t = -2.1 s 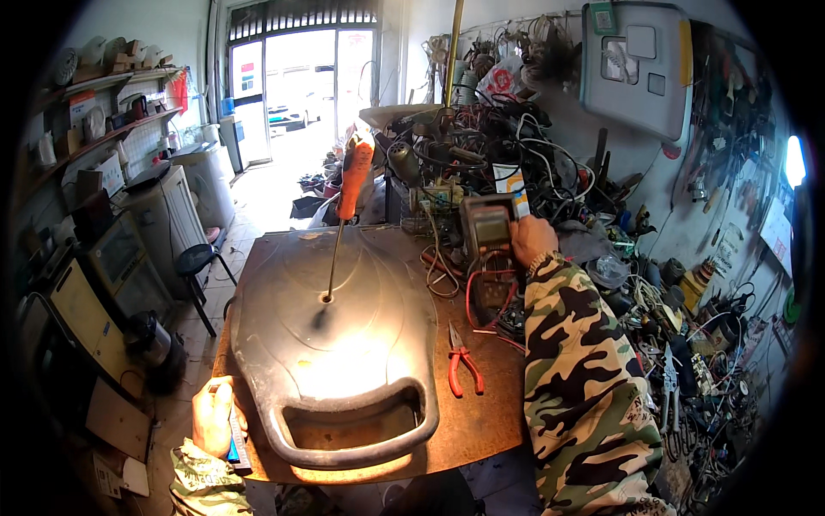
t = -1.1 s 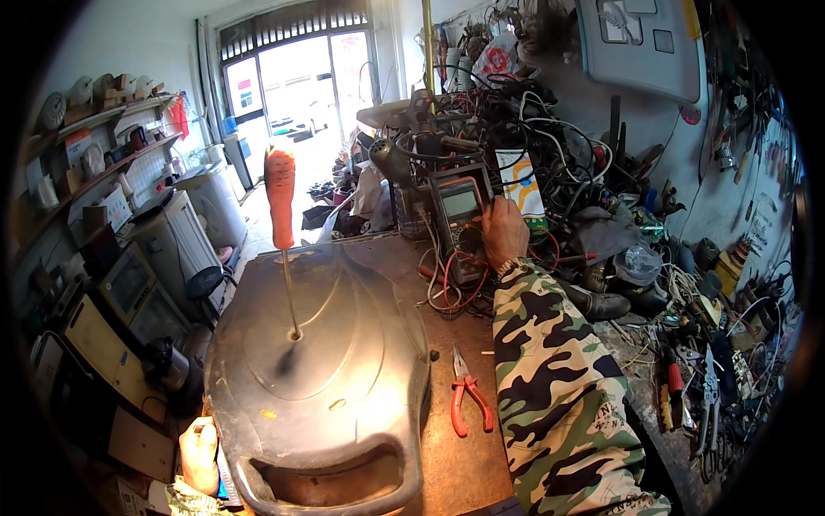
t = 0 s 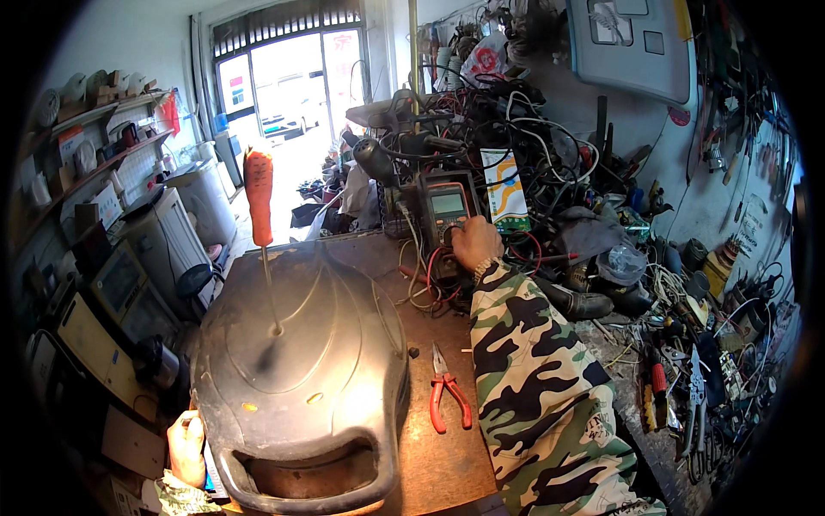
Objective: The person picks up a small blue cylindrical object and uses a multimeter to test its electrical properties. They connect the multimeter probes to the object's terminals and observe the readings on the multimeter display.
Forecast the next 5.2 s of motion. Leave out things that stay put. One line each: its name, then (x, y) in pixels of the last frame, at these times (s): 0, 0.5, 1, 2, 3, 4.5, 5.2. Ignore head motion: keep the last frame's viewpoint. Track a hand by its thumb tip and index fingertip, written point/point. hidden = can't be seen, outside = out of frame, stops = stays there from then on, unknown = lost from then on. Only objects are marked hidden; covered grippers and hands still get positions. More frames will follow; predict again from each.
left hand: (198, 420)/(209, 422) (196, 420)/(207, 420) (193, 416)/(203, 418) (186, 412)/(194, 412) (201, 394)/(203, 378) (198, 391)/(186, 361) (201, 392)/(188, 365)
right hand: (458, 230)/(465, 227) (472, 215)/(478, 222) (541, 182)/(532, 199) (567, 184)/(560, 192) outside outside (738, 421)/(735, 414)

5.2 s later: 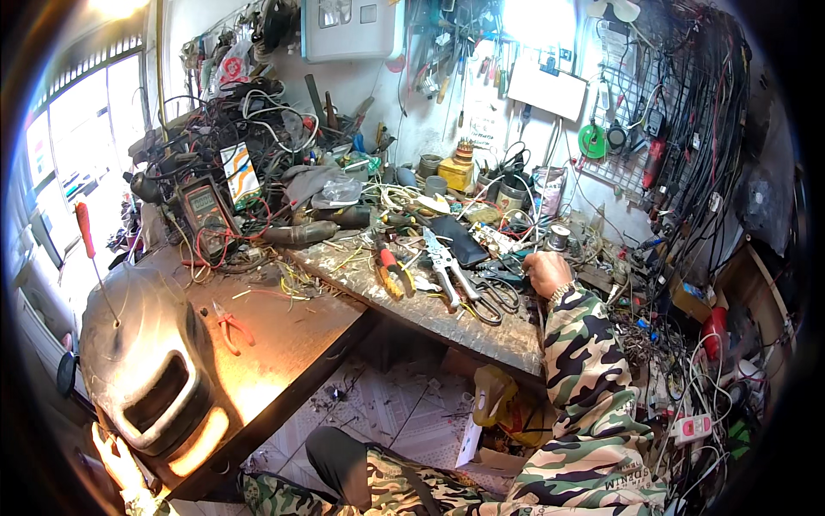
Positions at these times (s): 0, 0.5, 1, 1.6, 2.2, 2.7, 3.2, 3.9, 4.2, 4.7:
thin-framed eyeglasses: hidden (524, 260) (302, 501) outside hidden hidden hidden hidden hidden hidden
left hand: (114, 442)/(95, 422) (94, 439)/(75, 425) (301, 507)/(274, 468) outside unknown
right hand: (535, 269)/(528, 266) (521, 250)/(515, 242) (342, 497)/(323, 502) (305, 498)/(288, 488) outside unknown

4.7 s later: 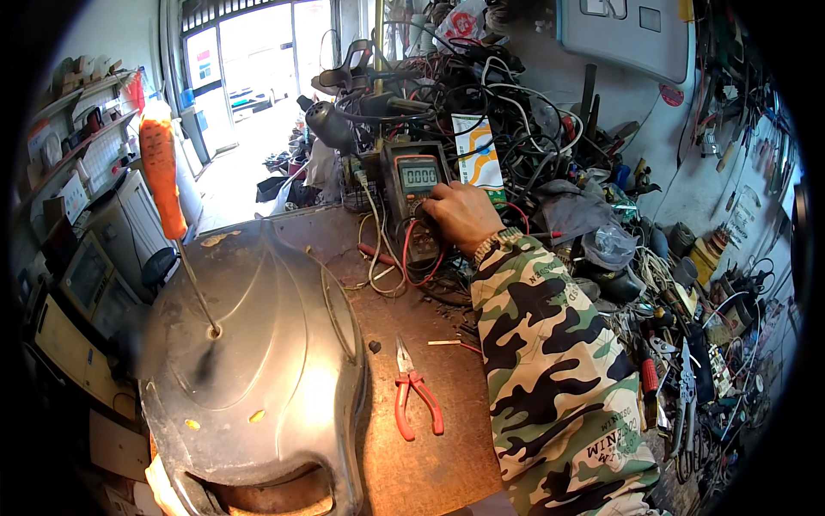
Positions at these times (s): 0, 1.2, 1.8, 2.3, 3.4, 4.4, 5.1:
blue cylindrical battery: hidden (176, 469) (232, 490) (350, 508) hidden hidden (412, 443)
black battery charger: hidden (182, 472) (237, 496) outside (418, 418) (428, 418) (415, 447)
red and black multimeter probes with leads: hidden hidden hidden hidden (538, 228) (521, 254) (449, 407)
left hand: (163, 461)/(172, 453) (176, 463)/(162, 446) outside (356, 502)/(343, 508) (411, 431)/(407, 407) (422, 432)/(417, 408) (401, 424)/(415, 399)
right hand: (441, 214)/(437, 211) (486, 255)/(488, 250) (478, 405)/(478, 396) (476, 418)/(477, 411) (530, 229)/(540, 219) (520, 291)/(511, 273) (448, 477)/(428, 455)

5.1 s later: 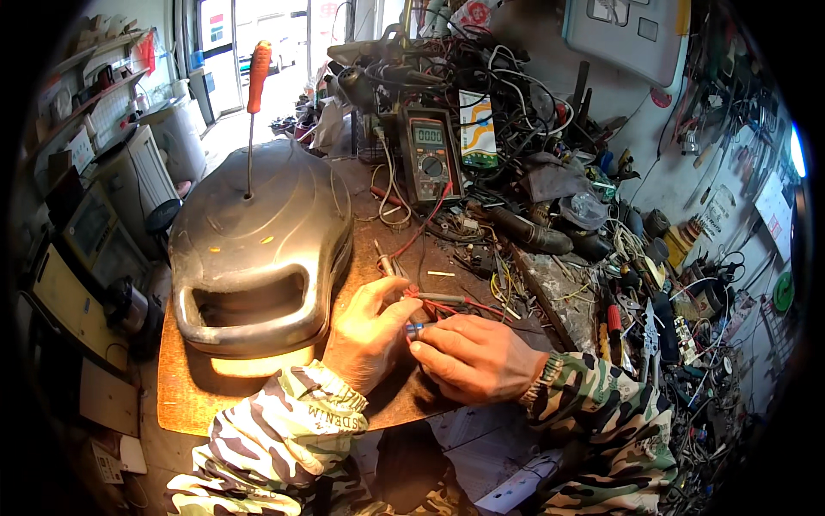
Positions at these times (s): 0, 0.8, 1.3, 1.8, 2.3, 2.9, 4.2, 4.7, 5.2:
blue cylindrical battery: (414, 329) (417, 333) (393, 318) hidden hidden hidden (377, 325) (394, 325) (412, 325)
black battery charger: (415, 335) (426, 342) (406, 322) (385, 300) (396, 316) (414, 309) (374, 323) (421, 314) (427, 321)
red and black multimeter probes with leads: (445, 301) (504, 263) (525, 235) (503, 267) (468, 292) (518, 262) (486, 259) (468, 301) (482, 302)
left hand: (402, 325)/(418, 294) (404, 318)/(404, 291) (401, 336)/(387, 315) (378, 318)/(370, 282) (400, 314)/(396, 294) (400, 328)/(401, 315) (373, 305)/(375, 286) (416, 330)/(414, 292) (429, 340)/(422, 310)
right hand: (440, 372)/(426, 341) (519, 263)/(524, 264) (528, 241)/(541, 243) (493, 264)/(508, 277) (456, 305)/(458, 311) (508, 253)/(502, 255) (472, 275)/(476, 288) (430, 316)/(429, 320) (441, 320)/(438, 311)

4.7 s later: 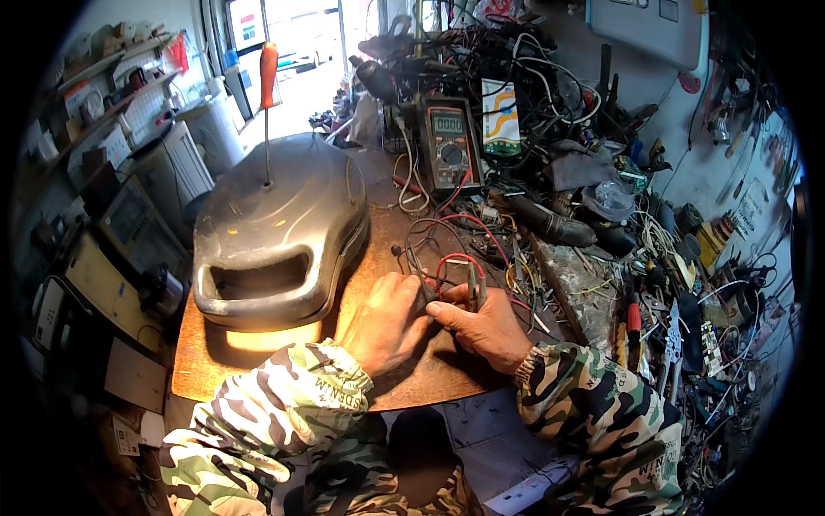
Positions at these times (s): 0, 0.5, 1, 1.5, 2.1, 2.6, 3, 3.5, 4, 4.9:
blue cylindrical battery: (401, 310) (418, 312) (410, 309) (404, 289) (414, 289) (404, 296) (403, 306) (403, 305) (397, 303) (410, 312)
black battery charger: (423, 299) (430, 307) (429, 328) (471, 300) (471, 317) stops
red and black multimeter probes with leads: (474, 289) (490, 292) (492, 282) (517, 249) (478, 285) (508, 262) (476, 286) (461, 298) (435, 329) (470, 294)
left hand: (422, 317)/(422, 278) (433, 327)/(431, 297) (417, 301)/(424, 299) (398, 276)/(417, 275) (418, 308)/(420, 288) (410, 299)/(410, 283) (427, 321)/(427, 301) (436, 323)/(431, 301) (428, 320)/(433, 308) (413, 328)/(424, 304)
right hand: (433, 302)/(434, 307) (446, 307)/(446, 298) (456, 300)/(462, 302) (489, 259)/(494, 267) (460, 278)/(466, 314) (488, 246)/(488, 262) (456, 285)/(460, 291) (445, 322)/(467, 303) (428, 356)/(443, 356) (453, 304)/(457, 311)

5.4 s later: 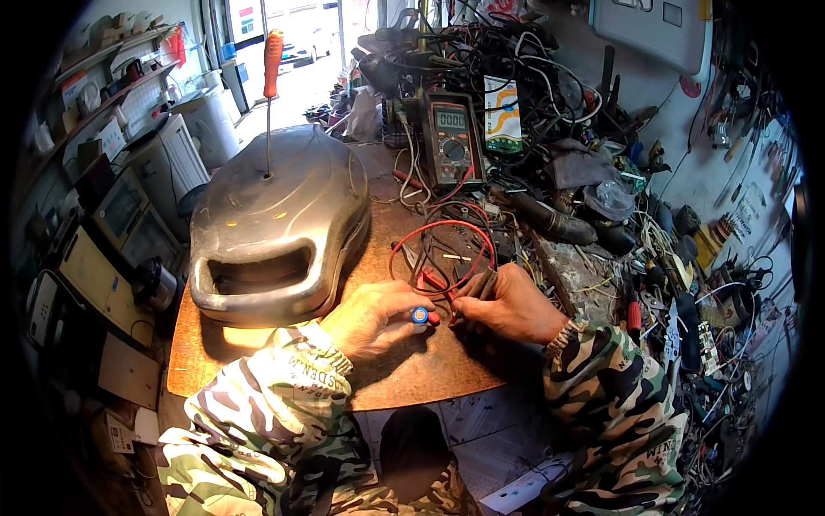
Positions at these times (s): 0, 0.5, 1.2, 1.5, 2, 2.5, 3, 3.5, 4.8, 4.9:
blue cylindrical battery: (420, 316) (420, 315) (419, 294) (406, 292) (417, 289) (421, 294) (429, 296) (427, 290) (419, 294) (421, 294)
red and black multimeter probes with leads: (476, 292) (476, 291) (477, 290) (477, 288) (476, 288) (466, 302) (464, 299) (460, 299) (483, 281) (485, 279)
left hand: (424, 327)/(431, 309) (420, 322)/(431, 307) (403, 274)/(422, 275) (394, 272)/(419, 280) (396, 270)/(421, 280) (414, 276)/(418, 291) (414, 276)/(418, 289) (427, 300)/(427, 289) (423, 302)/(430, 277) (421, 302)/(428, 275)
right hand: (461, 302)/(463, 314) (461, 303)/(461, 313) (461, 302)/(467, 316) (458, 303)/(462, 316) (459, 303)/(462, 316) (444, 314)/(450, 328) (445, 310)/(448, 324) (442, 315)/(445, 316) (461, 280)/(452, 290) (462, 276)/(454, 285)

